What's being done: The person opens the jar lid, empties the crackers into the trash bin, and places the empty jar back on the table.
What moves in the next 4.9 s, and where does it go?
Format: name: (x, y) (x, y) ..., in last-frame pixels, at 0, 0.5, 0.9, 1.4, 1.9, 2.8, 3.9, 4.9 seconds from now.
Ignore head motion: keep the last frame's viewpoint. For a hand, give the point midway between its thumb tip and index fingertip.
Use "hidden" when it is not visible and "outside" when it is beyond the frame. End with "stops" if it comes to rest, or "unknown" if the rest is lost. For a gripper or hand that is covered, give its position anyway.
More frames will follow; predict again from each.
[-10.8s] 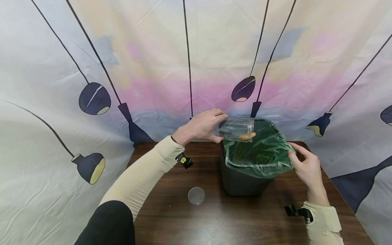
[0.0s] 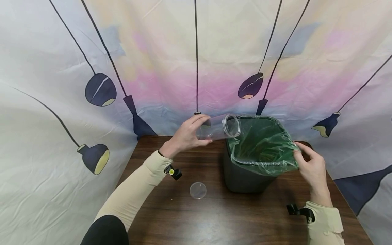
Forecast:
clear plastic jar: (218, 128) (217, 128) (216, 129) (215, 130) (213, 131) (211, 136) (209, 137) (207, 139)
left hand: (206, 129) (205, 131) (204, 132) (204, 133) (202, 134) (200, 139) (198, 142) (196, 144)

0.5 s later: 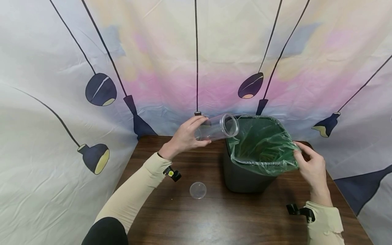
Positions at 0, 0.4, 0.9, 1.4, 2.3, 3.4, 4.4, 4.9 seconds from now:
clear plastic jar: (217, 128) (216, 129) (215, 130) (213, 131) (211, 136) (209, 137) (207, 139) (205, 141)
left hand: (205, 130) (204, 132) (204, 132) (202, 134) (200, 139) (198, 141) (195, 143) (195, 146)

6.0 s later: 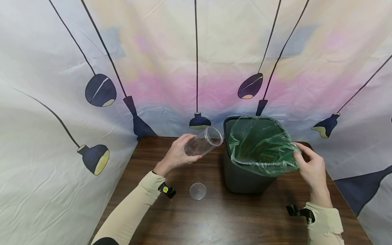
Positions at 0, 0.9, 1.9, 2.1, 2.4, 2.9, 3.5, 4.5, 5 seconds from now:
clear plastic jar: (204, 142) (202, 143) (200, 146) (200, 146) (200, 147) (198, 148) (198, 150) (195, 151) (194, 152)
left hand: (193, 148) (192, 149) (191, 151) (191, 152) (191, 152) (190, 154) (189, 156) (187, 157) (186, 158)

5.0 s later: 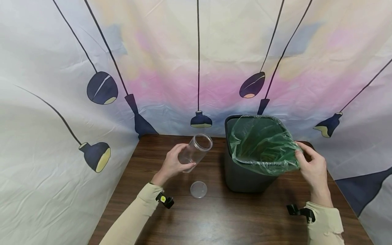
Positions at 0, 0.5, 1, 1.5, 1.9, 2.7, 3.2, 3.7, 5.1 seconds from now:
clear plastic jar: (195, 151) (194, 152) (192, 153) (191, 153) (190, 154) (189, 156) (188, 157) (187, 158) (183, 163)
left hand: (187, 156) (186, 157) (185, 158) (184, 158) (183, 159) (182, 161) (180, 161) (180, 163) (177, 166)

